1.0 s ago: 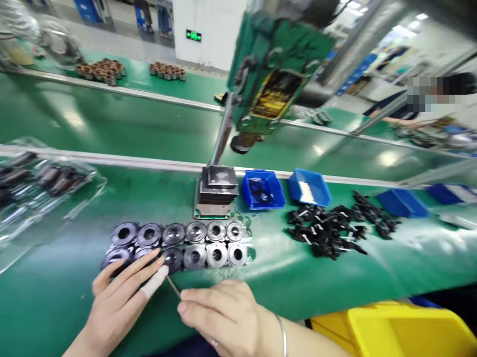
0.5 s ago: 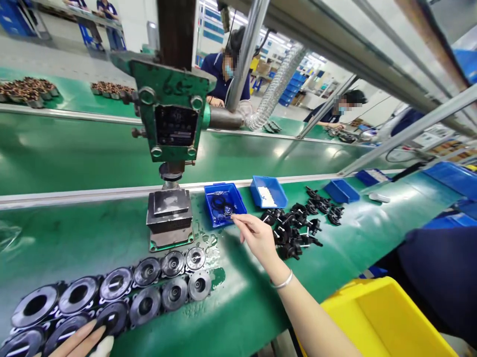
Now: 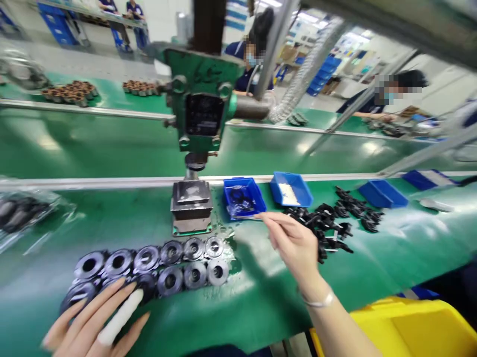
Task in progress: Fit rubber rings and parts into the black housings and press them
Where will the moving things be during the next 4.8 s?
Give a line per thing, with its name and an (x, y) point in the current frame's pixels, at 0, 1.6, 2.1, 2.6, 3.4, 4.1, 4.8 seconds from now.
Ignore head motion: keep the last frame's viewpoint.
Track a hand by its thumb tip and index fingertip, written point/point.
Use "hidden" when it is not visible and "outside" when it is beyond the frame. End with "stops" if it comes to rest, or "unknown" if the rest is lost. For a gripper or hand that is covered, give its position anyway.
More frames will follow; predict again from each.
metal tweezers: (251, 216) (168, 310) (253, 213) (249, 211) (208, 285) (200, 300) (254, 206)
left hand: (140, 306)/(134, 292) (142, 311)/(160, 296) unknown
right hand: (267, 223)/(260, 220) (193, 327)/(172, 329) (263, 215)/(257, 214) (263, 214)/(258, 213) (230, 286)/(221, 288) (227, 315)/(214, 314) (263, 210)/(257, 210)

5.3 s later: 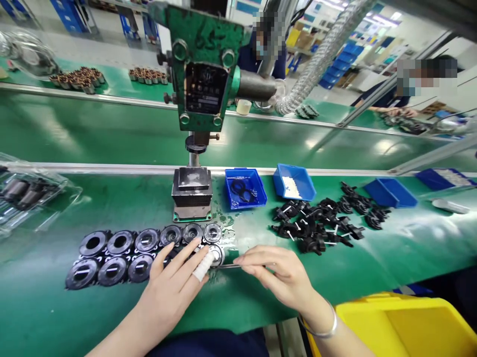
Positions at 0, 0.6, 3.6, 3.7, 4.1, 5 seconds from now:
metal tweezers: (231, 266) (241, 251) (215, 241) stops
bunch of black cylindrical rotors: hidden hidden (155, 290) (157, 298) (141, 293) (123, 255)
black cylindrical rotor: hidden hidden hidden (205, 280) (209, 232) (177, 237)
left hand: (206, 274)/(212, 260) (203, 277)/(214, 269) (169, 336)/(174, 261) (169, 336)/(178, 263) (139, 308)/(158, 248) (132, 262)/(130, 224)
right hand: (248, 267)/(238, 267) (252, 258)/(244, 256) unknown

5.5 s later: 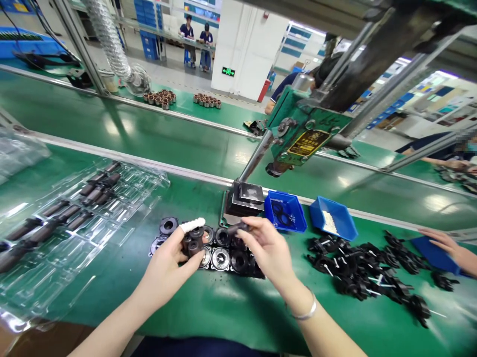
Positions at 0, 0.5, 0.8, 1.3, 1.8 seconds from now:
bunch of black cylindrical rotors: (194, 242) (198, 258) (161, 242) (175, 238) (171, 220)
left hand: (204, 253)/(202, 224) (203, 265)/(201, 226) (172, 239)/(177, 220) (179, 235)/(181, 218) (169, 222)/(175, 213)
right hand: (237, 235)/(237, 226) (207, 258)/(202, 244) (208, 230)/(204, 222) (184, 245)/(185, 227) (183, 233)/(177, 228)

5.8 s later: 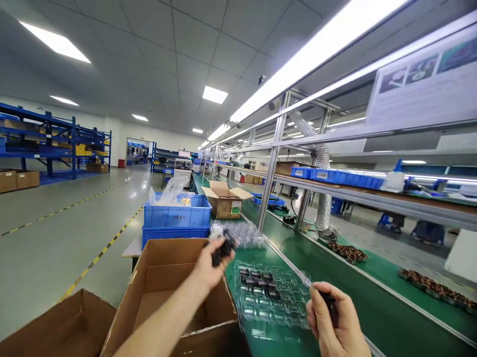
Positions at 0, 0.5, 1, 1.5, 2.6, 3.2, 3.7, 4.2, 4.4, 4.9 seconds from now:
bunch of black cylindrical rotors: (223, 249) (161, 184) (220, 270) outside outside outside outside outside outside (301, 355)
left hand: (224, 237)/(227, 236) (161, 174)/(163, 175) unknown

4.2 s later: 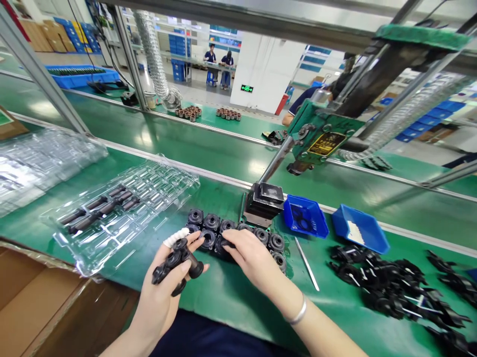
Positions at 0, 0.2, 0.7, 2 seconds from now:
bunch of black cylindrical rotors: (177, 263) (177, 262) (152, 253) hidden
left hand: (188, 253)/(186, 232) (185, 255)/(185, 234) (166, 243)/(163, 228) unknown
right hand: (229, 247)/(222, 235) (212, 268)/(209, 235) (216, 240)/(215, 233) (199, 233)/(198, 218)

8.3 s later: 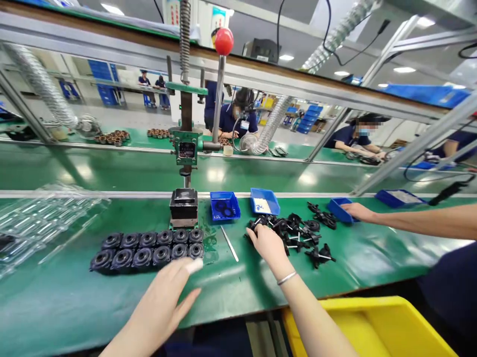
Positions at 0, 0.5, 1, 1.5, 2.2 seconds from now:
round black housing: (196, 251) (202, 256) (207, 276) (208, 281) (205, 278)
black cover with white shaft: hidden (256, 245) (247, 254) (227, 256) (209, 265)
left hand: (192, 294)/(197, 271) (202, 263)/(211, 251) (209, 284)/(211, 257) (209, 292)/(204, 256) (211, 293)/(202, 255)
right hand: (250, 231)/(254, 234) (250, 241)/(253, 243) (258, 240)/(248, 245) (234, 251)/(228, 248) (209, 263)/(209, 261)

